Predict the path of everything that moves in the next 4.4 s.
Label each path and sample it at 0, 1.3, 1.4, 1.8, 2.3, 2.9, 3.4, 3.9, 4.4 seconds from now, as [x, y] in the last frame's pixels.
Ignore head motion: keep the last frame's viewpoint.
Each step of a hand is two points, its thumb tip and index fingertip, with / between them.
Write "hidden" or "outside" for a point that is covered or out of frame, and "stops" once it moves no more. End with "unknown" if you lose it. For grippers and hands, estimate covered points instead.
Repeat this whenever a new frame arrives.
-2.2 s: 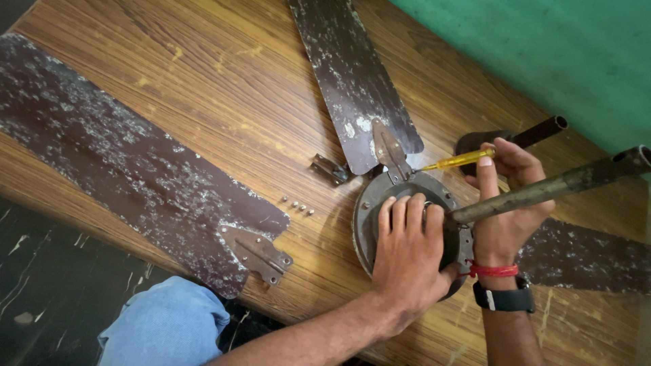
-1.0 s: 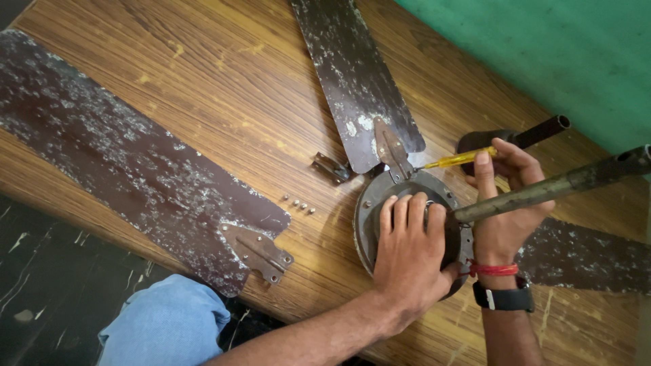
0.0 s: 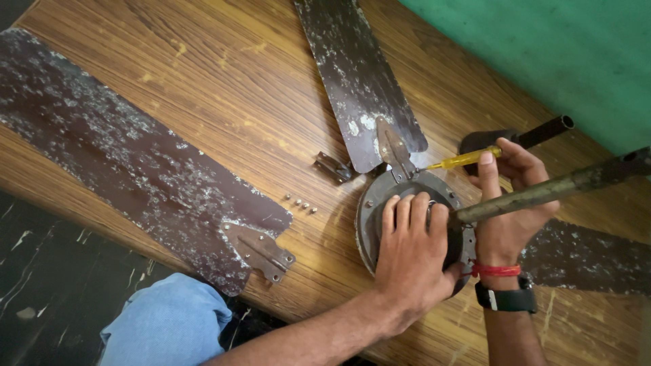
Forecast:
yellow screwdriver: [462, 160] [457, 160] [456, 160] [459, 160] [476, 177] [507, 225] [509, 288] [501, 290] [501, 294]
small silver screw: [418, 171] [411, 169] [412, 167] [411, 165] hidden hidden hidden [274, 182] [275, 182]
left hand: [461, 268]/[440, 209] [407, 173]/[415, 159] [409, 173]/[416, 162] [411, 172]/[411, 163] [374, 157]/[383, 152] [305, 158]/[314, 156] [266, 182]/[279, 174] [264, 180]/[280, 175] [286, 163]/[289, 149]
right hand: [487, 154]/[500, 142] [484, 157]/[494, 142] [483, 158]/[492, 144] [489, 163]/[504, 142] [527, 174]/[540, 161] [536, 231]/[550, 217] [542, 295]/[555, 280] [533, 297]/[548, 283] [534, 298]/[547, 284]

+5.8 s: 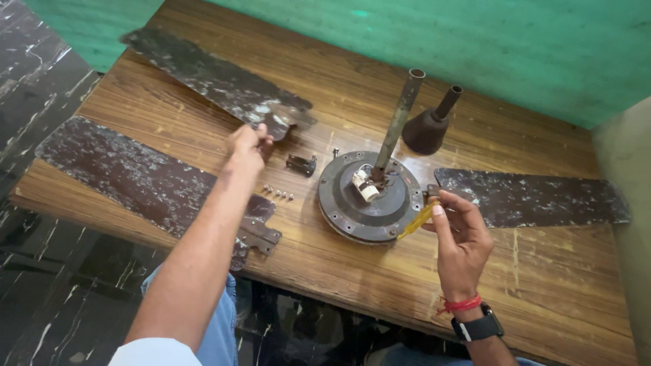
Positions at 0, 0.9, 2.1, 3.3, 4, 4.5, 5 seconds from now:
yellow screwdriver: [418, 220] [407, 228] [408, 230] [425, 228] [467, 235] [459, 210] [445, 220]
dark metal bolt: [336, 153] [334, 151] [310, 146] [314, 142] stops
left hand: [262, 130]/[262, 127] [323, 154]/[334, 141] [311, 162]/[298, 147] [285, 203]/[297, 192] [314, 177]/[309, 171] [346, 209]/[351, 201] [322, 195]/[330, 188]
right hand: [437, 208]/[440, 193] [425, 211]/[426, 197] [425, 211]/[425, 198] [442, 205]/[440, 193] [483, 208]/[470, 199] [446, 205]/[442, 198] [428, 215]/[428, 205]

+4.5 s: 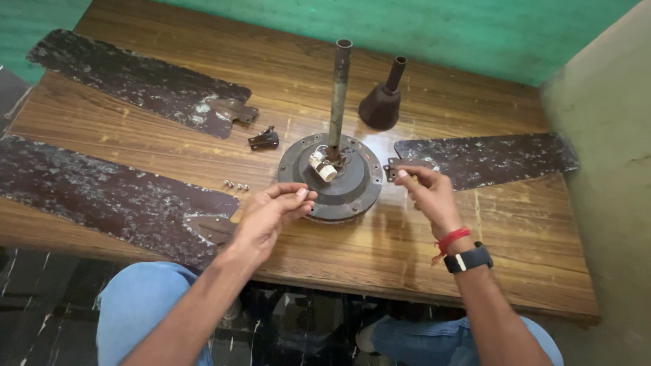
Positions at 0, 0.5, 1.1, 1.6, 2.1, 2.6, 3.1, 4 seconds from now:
yellow screwdriver: [413, 179] [401, 191] [401, 194] [402, 194] [398, 196] [393, 201] [420, 186] [412, 188]
left hand: [301, 193]/[306, 185] [279, 184]/[287, 175] [262, 188]/[266, 175] [256, 189]/[267, 173] [270, 152]/[283, 124] [337, 71]/[374, 54] [341, 73]/[339, 68] [346, 92]/[343, 86]
right hand: [400, 176]/[397, 170] [384, 188]/[384, 179] [385, 191]/[385, 184] [386, 191]/[385, 184] [384, 192]/[383, 187] [376, 201]/[378, 197] [406, 178]/[407, 172] [398, 183]/[396, 175]

